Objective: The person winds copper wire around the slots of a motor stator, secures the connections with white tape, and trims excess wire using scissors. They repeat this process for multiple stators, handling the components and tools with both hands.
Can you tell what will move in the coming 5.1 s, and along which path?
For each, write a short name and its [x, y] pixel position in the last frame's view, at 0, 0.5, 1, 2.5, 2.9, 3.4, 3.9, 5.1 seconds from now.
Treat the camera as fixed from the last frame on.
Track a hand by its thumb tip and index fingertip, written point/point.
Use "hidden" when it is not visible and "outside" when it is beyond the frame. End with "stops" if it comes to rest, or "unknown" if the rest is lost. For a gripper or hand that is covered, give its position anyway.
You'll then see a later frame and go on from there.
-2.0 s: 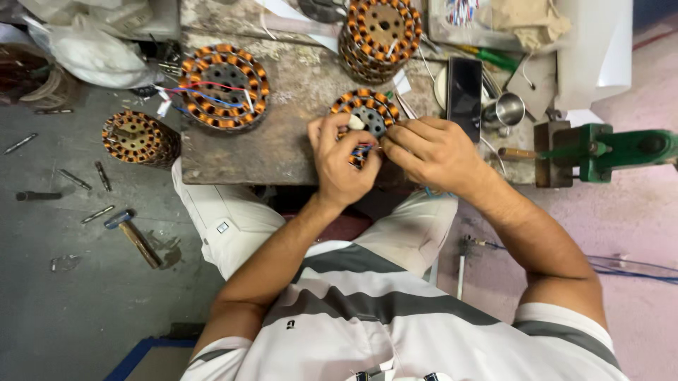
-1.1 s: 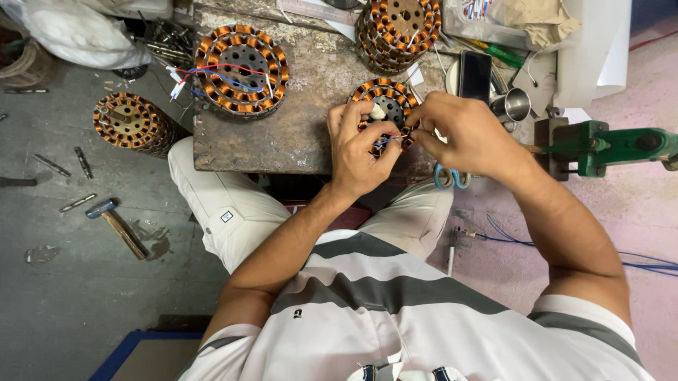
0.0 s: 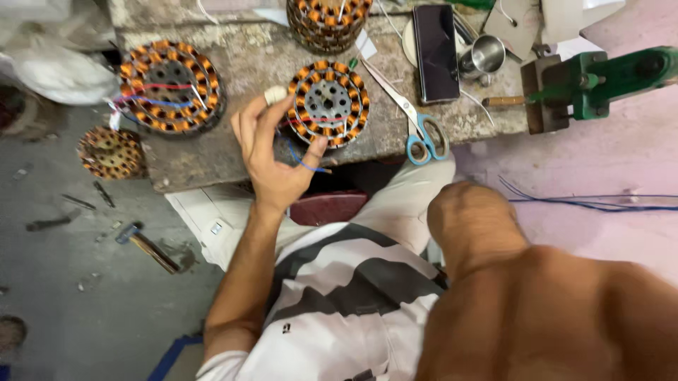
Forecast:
small copper-wound stator with lead wires: [327, 104] [342, 108] [345, 106] [336, 103] stops
left hand: [323, 137]/[289, 99] [321, 153]/[301, 112] [322, 148]/[311, 134] [324, 80]/[320, 64] [335, 93]/[335, 80] [333, 97]/[331, 84] [336, 102]/[335, 90] [317, 95]/[314, 84]
right hand: [418, 347]/[419, 322] [425, 196]/[438, 181] [344, 159]/[387, 67] [350, 95]/[355, 87] [355, 85]/[359, 87] [348, 96]/[355, 87] [369, 83]/[378, 94] [341, 167]/[341, 163]

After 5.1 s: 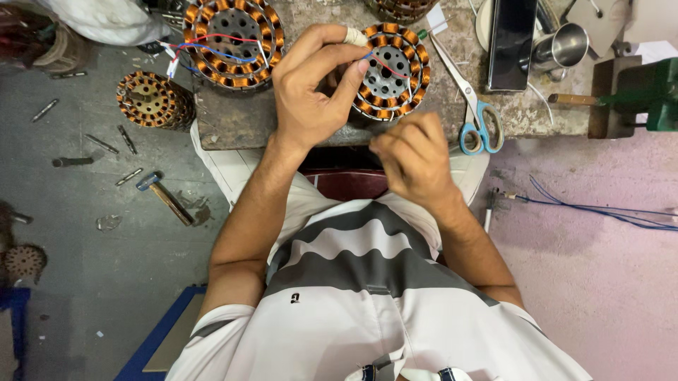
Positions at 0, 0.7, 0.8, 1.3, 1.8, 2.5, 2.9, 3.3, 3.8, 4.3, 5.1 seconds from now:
small copper-wound stator with lead wires: [386, 72] [385, 80] [387, 82] [390, 87] [396, 77] [395, 71] [398, 74] [396, 74] [394, 71] [393, 75] [386, 75]
left hand: [363, 62]/[362, 49] [370, 59]/[367, 49] [373, 59]/[370, 50] [372, 49]/[372, 41] [365, 52]/[365, 40] [404, 105]/[403, 97] [401, 106]/[403, 96] [404, 108]/[404, 98] [402, 109]/[400, 98] stops
right hand: [377, 145]/[379, 141] [404, 58]/[412, 44] [406, 44]/[410, 30] [419, 41]/[424, 29] [390, 106]/[397, 74] [437, 70]/[458, 71] [439, 73]/[468, 67] [434, 67]/[467, 56] [417, 123]/[404, 110] [419, 84]/[419, 80] [434, 118]/[417, 102]

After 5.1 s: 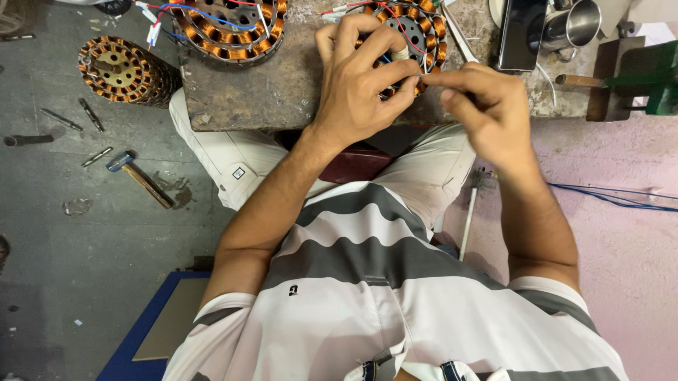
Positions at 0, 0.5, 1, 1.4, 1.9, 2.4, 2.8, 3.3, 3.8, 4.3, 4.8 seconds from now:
right hand: [447, 96]/[431, 78] [434, 80]/[436, 77] [434, 91]/[437, 88] [432, 63]/[436, 63] [427, 72]/[432, 72] [424, 97]/[430, 96] [432, 71]/[437, 72] [432, 66]/[439, 66] [425, 81]/[435, 81] [428, 91]/[432, 90] [429, 81]/[435, 83]

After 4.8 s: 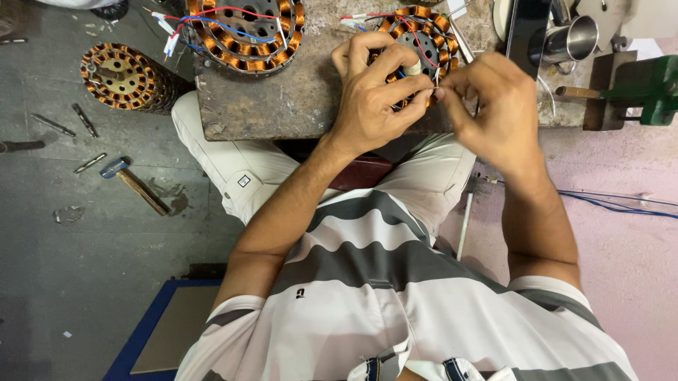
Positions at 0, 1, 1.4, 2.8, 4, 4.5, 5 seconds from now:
right hand: [444, 90]/[450, 92] [444, 97]/[447, 95] [446, 96]/[449, 93] [449, 95]/[455, 91] [447, 103]/[454, 100] [446, 105]/[450, 104] [473, 76]/[482, 76]

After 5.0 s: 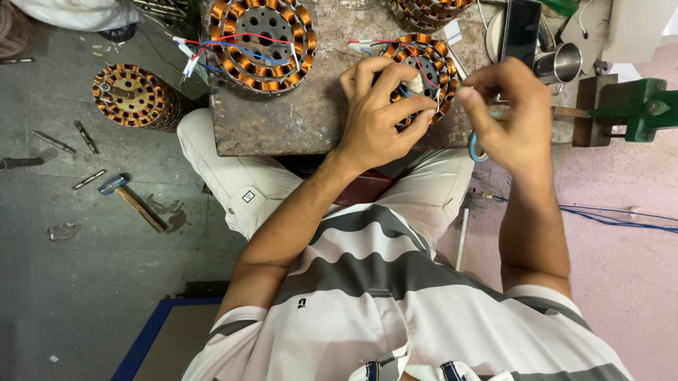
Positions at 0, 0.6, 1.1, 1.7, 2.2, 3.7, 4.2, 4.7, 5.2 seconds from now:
small copper-wound stator with lead wires: [416, 79] [418, 88] [421, 90] [423, 87] [422, 85] [404, 87] [404, 86] [406, 86] [418, 92]
blue-handled scissors: [475, 104] [489, 129] [462, 191] [457, 179] [458, 177] [477, 112] stops
left hand: [431, 115]/[429, 108] [423, 110]/[419, 105] [424, 101]/[420, 99] [423, 102]/[420, 99] [419, 106]/[419, 101] [416, 118]/[410, 110] [414, 120]/[410, 111] [417, 119]/[412, 111] [398, 102]/[399, 78]
right hand: [464, 93]/[472, 93] [481, 159]/[492, 143] [491, 225]/[447, 230] [490, 204]/[450, 217] [495, 200]/[458, 217] [440, 117]/[432, 114] [432, 111]/[429, 107] [434, 111]/[439, 110] [452, 87]/[460, 80]

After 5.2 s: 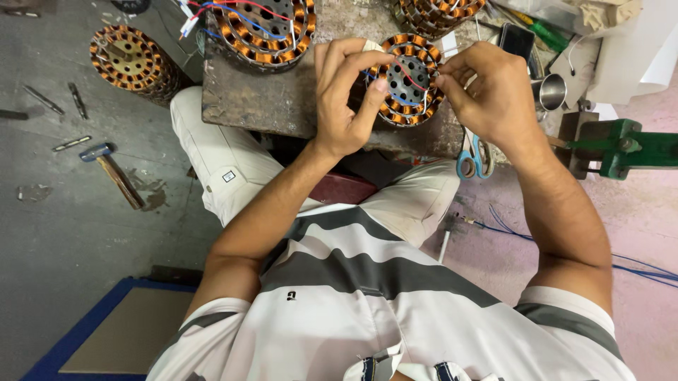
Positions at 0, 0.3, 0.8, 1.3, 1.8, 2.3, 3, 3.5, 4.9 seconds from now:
small copper-wound stator with lead wires: [406, 79] [405, 80] [421, 79] [419, 76] [422, 76] stops
left hand: [385, 82]/[388, 59] [415, 79]/[427, 37] [424, 88]/[441, 76] [426, 88]/[431, 83] [413, 91]/[416, 86] [424, 113]/[431, 101] [420, 116]/[425, 108] stops
right hand: [439, 82]/[447, 76] [447, 73]/[454, 73] [461, 84]/[463, 83] [449, 126]/[444, 116] [440, 117]/[434, 101] [444, 105]/[453, 101] [442, 107]/[449, 104] stops

